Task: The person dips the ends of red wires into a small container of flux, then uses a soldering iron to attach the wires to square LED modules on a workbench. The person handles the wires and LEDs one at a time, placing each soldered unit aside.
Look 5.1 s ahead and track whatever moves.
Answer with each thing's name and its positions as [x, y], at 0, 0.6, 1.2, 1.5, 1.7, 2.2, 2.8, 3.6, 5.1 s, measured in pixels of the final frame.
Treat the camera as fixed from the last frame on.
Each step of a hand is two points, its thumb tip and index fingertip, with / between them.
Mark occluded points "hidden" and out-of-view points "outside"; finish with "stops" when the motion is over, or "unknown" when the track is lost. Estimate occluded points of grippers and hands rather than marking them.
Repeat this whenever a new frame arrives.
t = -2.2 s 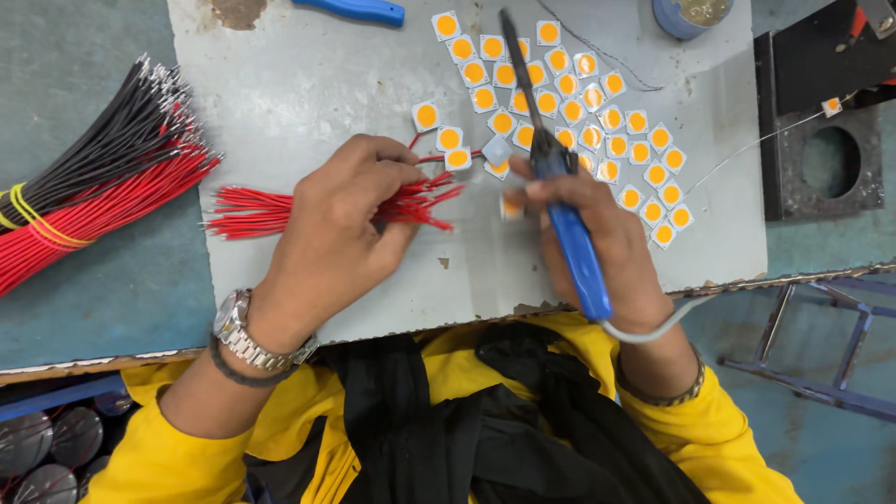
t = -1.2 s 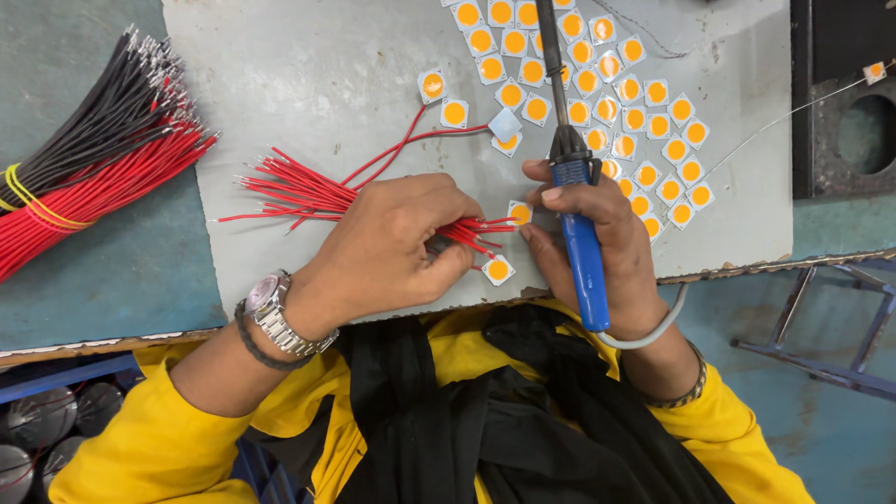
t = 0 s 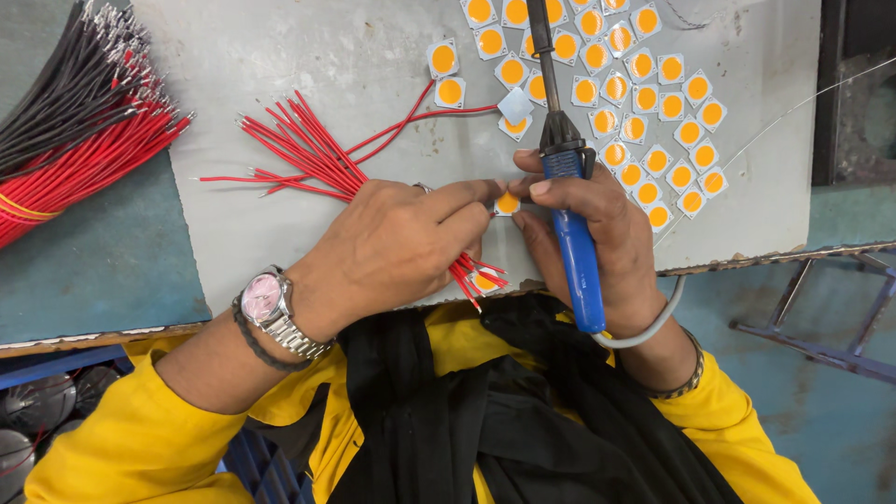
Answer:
blue soldering iron: [566, 182] [773, 260] [710, 265] [698, 280] [725, 270] [695, 278] [721, 270] [716, 273] [788, 131]
small bunch of red wires: [371, 199] [391, 201] [395, 201] [393, 203] [393, 203] [395, 202] [391, 202] [393, 202] [417, 140]
left hand: [463, 238]/[465, 218] [471, 232]/[474, 218] [475, 229]/[469, 223] [474, 232]/[469, 223] [474, 232]/[475, 219] [472, 234]/[475, 221] [472, 236]/[472, 225] [475, 232]/[474, 224] [485, 169]/[504, 147]
right hand: [521, 215]/[546, 186] [846, 271]/[822, 238] [714, 258]/[718, 242] [692, 262]/[704, 248] [727, 253]/[735, 240] [677, 260]/[693, 245] [715, 259]/[723, 245] [700, 263]/[714, 251] [754, 141]/[792, 114]

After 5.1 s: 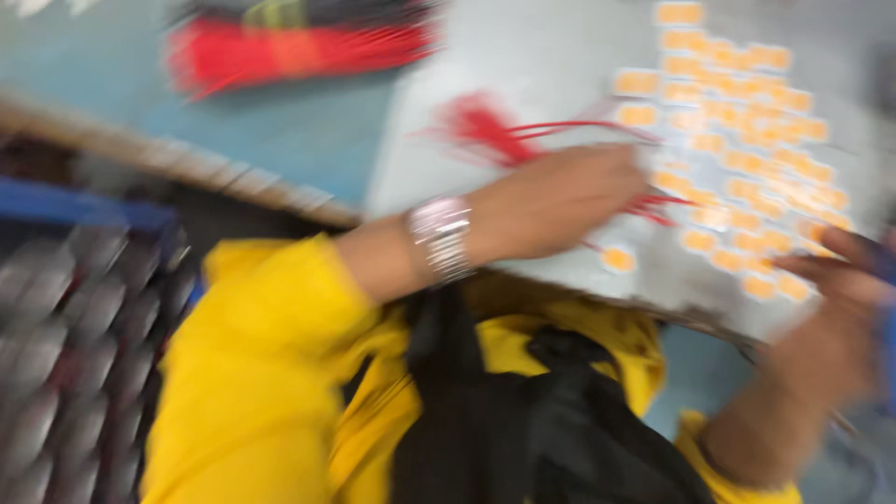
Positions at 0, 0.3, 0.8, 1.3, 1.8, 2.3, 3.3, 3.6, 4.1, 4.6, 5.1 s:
blue soldering iron: [885, 280] [743, 183] [653, 126] [690, 212] [689, 237] [699, 243] [813, 356] [798, 368] [802, 359] [817, 371] [805, 362]
small bunch of red wires: [546, 165] [480, 156] [433, 135] [483, 138] [505, 187] [507, 187] [514, 192] stops
square yellow LED module: [617, 259] [617, 259] [567, 156] [597, 155] [590, 163] stops
square yellow LED module: hidden [617, 167] [567, 99] [631, 99] stops
square yellow LED module: [636, 116] [636, 116] [645, 160] [642, 213] [641, 238] [630, 243] stops
left hand: [593, 212]/[621, 199] [550, 189]/[567, 165] [518, 122]/[505, 118] [581, 152]/[602, 130] [580, 252]/[590, 241] [569, 259]/[579, 243] [575, 256]/[578, 246] [576, 256]/[579, 246] [577, 257]/[575, 248] [570, 259]/[579, 250] [576, 252]/[576, 248]
right hand: [851, 278]/[893, 267] [696, 217]/[735, 161] [637, 175]/[647, 113] [660, 257]/[679, 215] [616, 256]/[684, 228] [633, 259]/[693, 237] [807, 347]/[818, 340] [802, 360]/[814, 350] [795, 343]/[805, 338] [809, 350]/[815, 348] [797, 345]/[804, 341]

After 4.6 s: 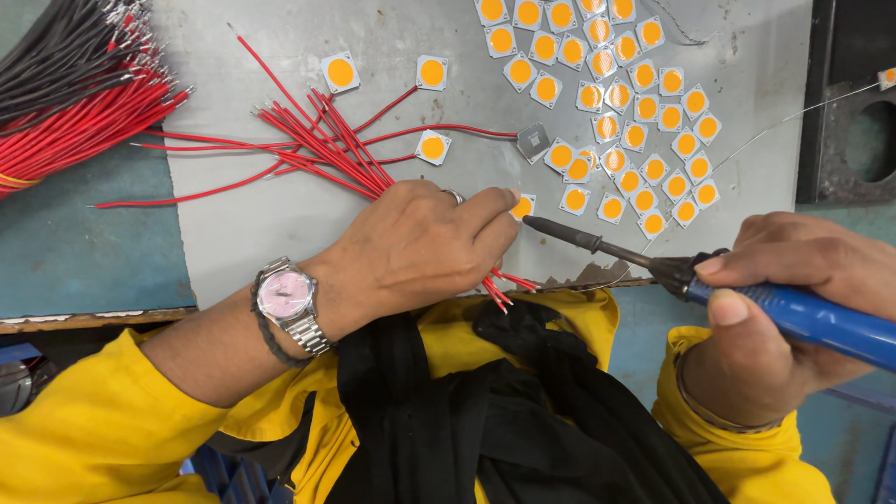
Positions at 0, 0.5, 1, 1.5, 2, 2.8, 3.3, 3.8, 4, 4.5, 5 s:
blue soldering iron: [728, 290] [715, 284] [729, 284] [743, 284] [755, 294] [650, 160] [577, 139] [527, 76] [543, 75] [537, 78] [628, 76]
small bunch of red wires: [392, 196] [392, 192] [392, 192] [392, 194] [390, 193] [347, 164] [355, 148] [381, 157] [384, 161] [381, 161] [381, 174]
square yellow LED module: [522, 207] [522, 207] [522, 207] [522, 207] [522, 204] [536, 130] hidden hidden hidden hidden hidden
left hand: [475, 237]/[479, 226] [477, 229]/[473, 227] [478, 231]/[476, 225] [480, 234]/[478, 229] [479, 229]/[481, 220] [474, 142]/[469, 130] [437, 76]/[463, 99] [448, 82]/[482, 95] [455, 84]/[488, 99] [454, 87]/[487, 97] [484, 151]/[498, 137]
right hand: [713, 274]/[725, 262] [701, 273]/[712, 258] [725, 274]/[735, 263] [742, 282]/[747, 259] [769, 287]/[770, 259] [618, 186]/[633, 151] [492, 194]/[556, 132] [444, 145]/[504, 67] [457, 149]/[518, 70] [452, 147]/[514, 71] [500, 151]/[608, 77]

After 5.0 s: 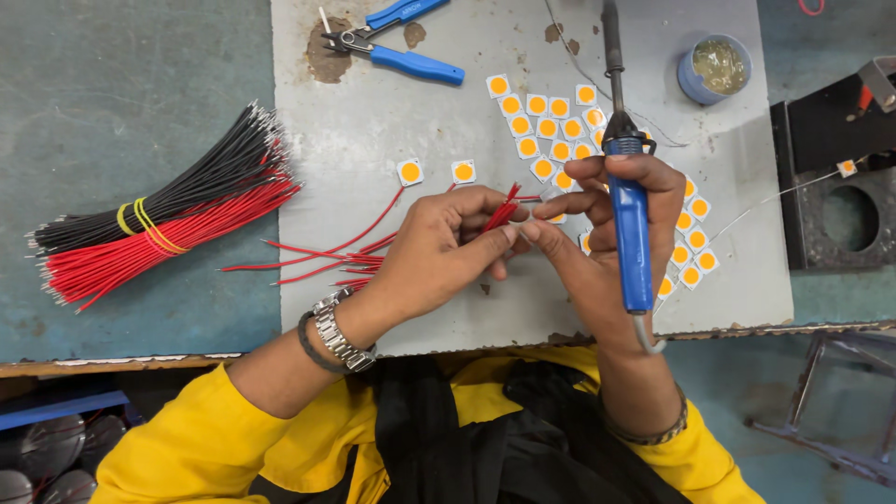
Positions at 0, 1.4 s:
blue soldering iron: [626, 175] [595, 257]
small bunch of red wires: [427, 249] [418, 268]
left hand: [512, 231]/[523, 220] [492, 297]/[511, 276]
right hand: [525, 231]/[609, 176] [549, 286]/[577, 254]

